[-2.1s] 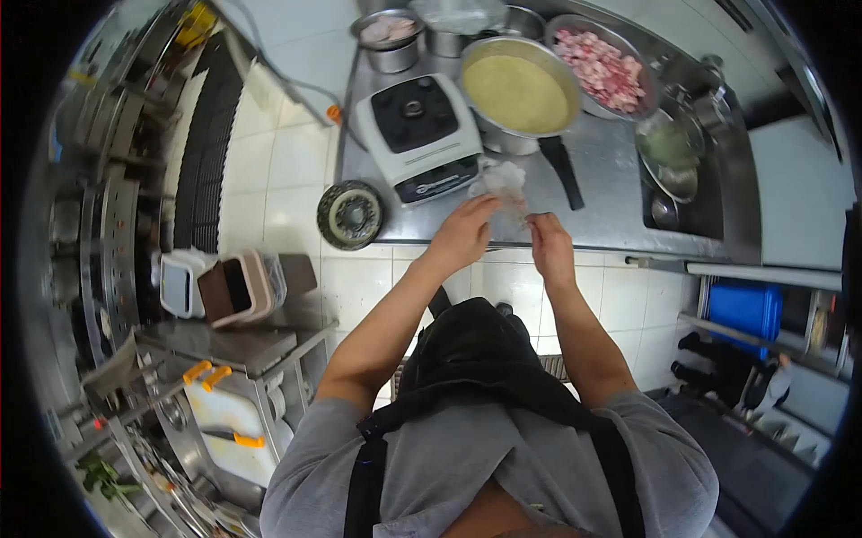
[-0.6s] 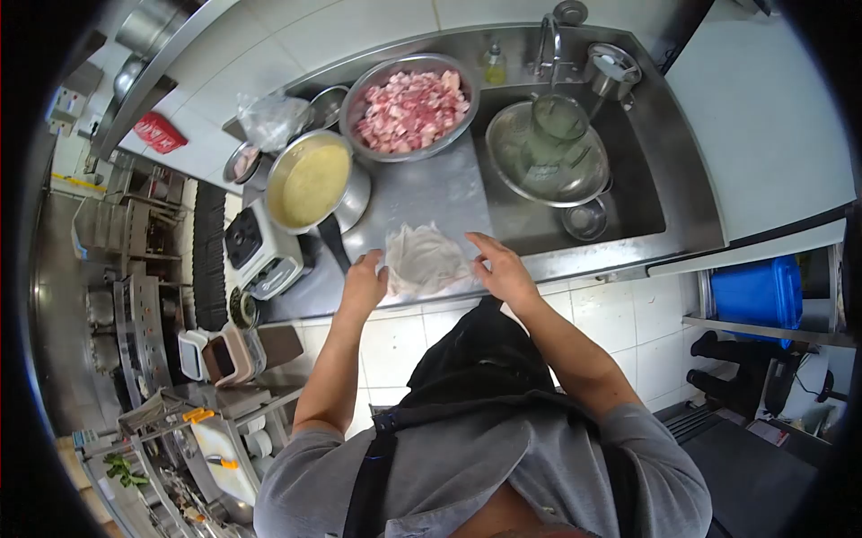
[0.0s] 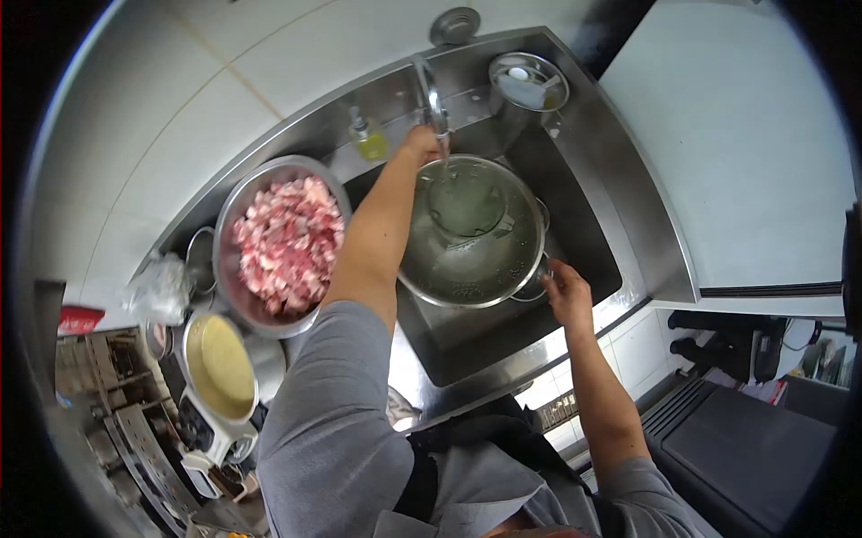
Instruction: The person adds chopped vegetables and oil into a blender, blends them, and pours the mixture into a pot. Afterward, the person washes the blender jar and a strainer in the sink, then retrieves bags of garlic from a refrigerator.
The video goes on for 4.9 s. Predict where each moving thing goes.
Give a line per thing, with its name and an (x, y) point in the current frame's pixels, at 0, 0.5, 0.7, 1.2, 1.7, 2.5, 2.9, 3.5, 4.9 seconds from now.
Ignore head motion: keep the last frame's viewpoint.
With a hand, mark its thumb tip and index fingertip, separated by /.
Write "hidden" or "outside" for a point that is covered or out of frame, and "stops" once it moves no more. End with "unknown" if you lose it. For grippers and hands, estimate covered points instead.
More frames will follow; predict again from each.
white wiping cloth: (400, 408) (400, 408) (400, 408) (400, 408) (400, 408) (361, 402) (391, 333) hidden (454, 358)
clear blender jar: (465, 208) (465, 208) (470, 207) (465, 208) (482, 301) (518, 301) (514, 321) (365, 391) (313, 425)
left hand: (447, 131)/(450, 132) (449, 119)/(449, 122) (415, 165)/(410, 155) (432, 346)/(420, 336) (414, 316)/(416, 311) (357, 414)/(338, 409) (421, 347)/(398, 324) (338, 398)/(322, 386) (449, 373)/(439, 349)
right hand: (544, 277)/(550, 264) (504, 245)/(517, 217) (494, 231)/(501, 218) (501, 219)/(500, 216) (538, 273)/(540, 262) (572, 290)/(582, 283) (572, 330)/(583, 335) (423, 408)/(425, 396) (469, 354)/(463, 343)

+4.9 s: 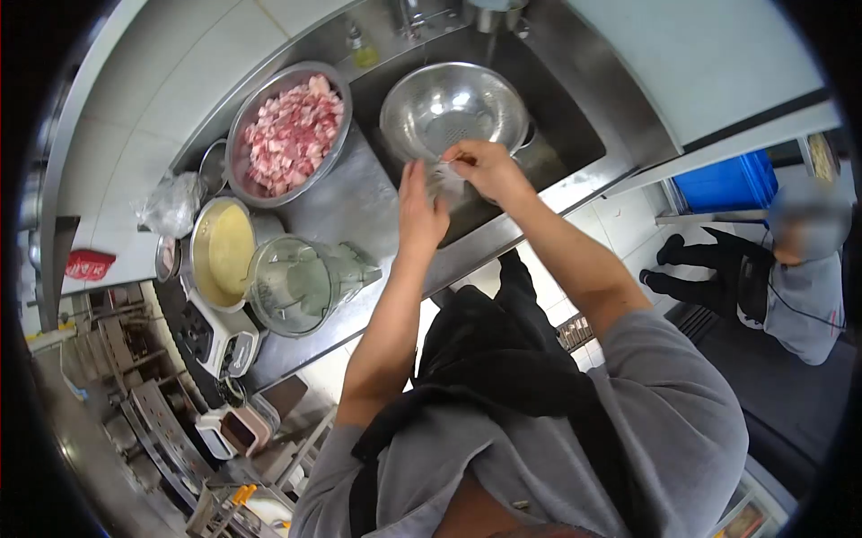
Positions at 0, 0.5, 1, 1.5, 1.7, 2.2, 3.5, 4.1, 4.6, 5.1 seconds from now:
white wiping cloth: (443, 180) (588, 158) (605, 144) (601, 137) stops
glass refrigerator door: hidden hidden (816, 147) (816, 147) (816, 147) (777, 98) (800, 230) (661, 322) (543, 406) (543, 406)
white plastic bag: hidden hidden hidden hidden hidden hidden hidden (739, 176) (669, 143) (687, 141)
left hand: (439, 188)/(426, 158) (570, 136)/(561, 125) (612, 159)/(613, 140) (657, 193)/(659, 187) (694, 204)/(689, 201) (724, 206)/(714, 194) (758, 332)/(756, 304) (755, 522)/(755, 517) (649, 391)/(647, 388) (635, 144)/(638, 134)
right hand: (454, 161)/(448, 153) (648, 158)/(647, 156) (650, 264)/(651, 261) (682, 250)/(682, 251) (686, 240)/(685, 242) (792, 113)/(778, 104) (795, 313)/(794, 309) (729, 236)/(725, 225) (649, 155)/(646, 153) (695, 153)/(700, 154)

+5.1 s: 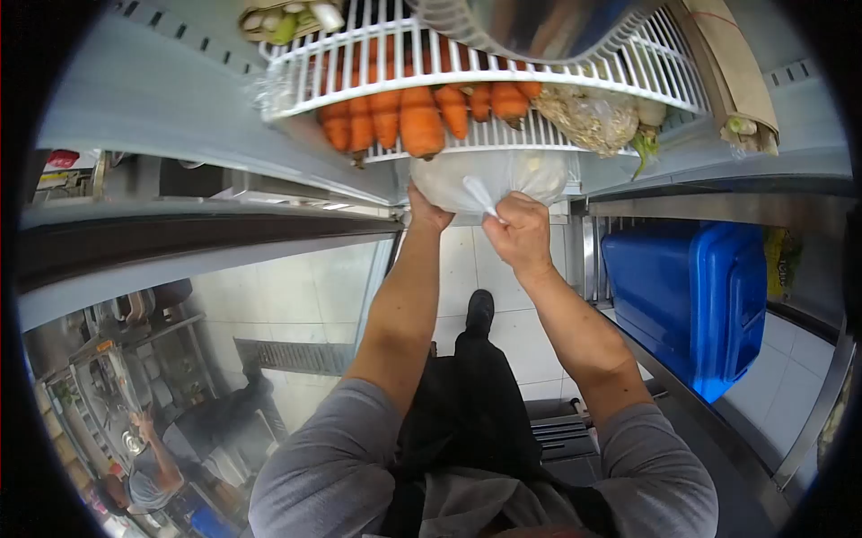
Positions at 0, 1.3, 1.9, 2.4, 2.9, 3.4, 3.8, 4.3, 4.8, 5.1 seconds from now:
clear blender jar: (105, 222) (105, 222) (105, 222) (105, 222) (111, 205) (114, 175) (93, 193) stops
glass refrigerator door: (202, 377) (61, 315) (268, 506) (268, 506) (268, 506) (268, 506) hidden hidden hidden hidden
white plastic bag: (488, 182) hidden hidden (288, 372) (165, 330) (90, 290) (97, 252) (97, 259) (99, 250) (99, 250)
left hand: (417, 164)/(440, 150) (276, 450)/(263, 416) (239, 429)/(235, 403) (121, 285)/(120, 272) (132, 228)/(125, 217) (133, 202)/(127, 192) (82, 256)/(80, 250) (115, 271)/(105, 248) (96, 269)/(93, 250) (102, 249)/(103, 250)
right hand: (491, 214)/(507, 222) (459, 423)/(467, 421) (338, 427)/(348, 427) (306, 397)/(316, 395) (153, 347)/(153, 363) (54, 293)/(55, 314) (87, 260)/(90, 269) (100, 286)/(103, 283) (119, 250)/(126, 226) (107, 250)/(106, 228)

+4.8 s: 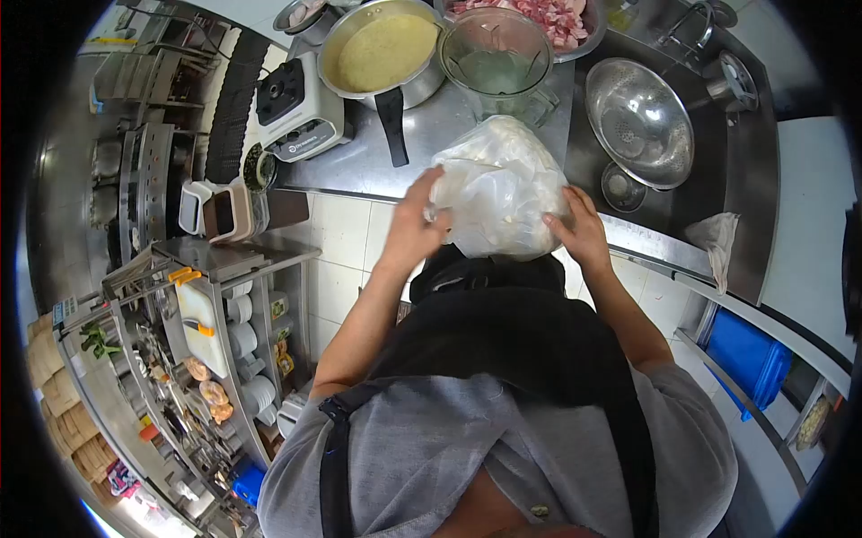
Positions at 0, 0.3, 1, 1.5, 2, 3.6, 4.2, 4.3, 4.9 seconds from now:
white plastic bag: (498, 188) (495, 187) (509, 189) (489, 187) (439, 200) (462, 209) stops
clear bag of peeled garlic: hidden hidden (547, 175) (547, 175) hidden (533, 161) (602, 184) (590, 190) (507, 205)
smaller bag of peeled garlic: hidden hidden hidden hidden hidden (458, 179) (471, 169) (470, 171) (458, 162)
left hand: (449, 208)/(439, 166) (479, 181)/(469, 181) (475, 163)/(466, 157) (409, 212)/(406, 205) (414, 203)/(405, 195) (418, 212)/(415, 201) (458, 211)/(454, 184) (476, 210)/(467, 175) (503, 204)/(469, 153)
right hand: (548, 215)/(565, 187) (525, 200)/(537, 166) (583, 185)/(585, 169) (581, 177)/(584, 166) (502, 181)/(499, 167) (538, 182)/(548, 143) (624, 189)/(632, 158) (616, 196)/(627, 162) (512, 207)/(526, 170)

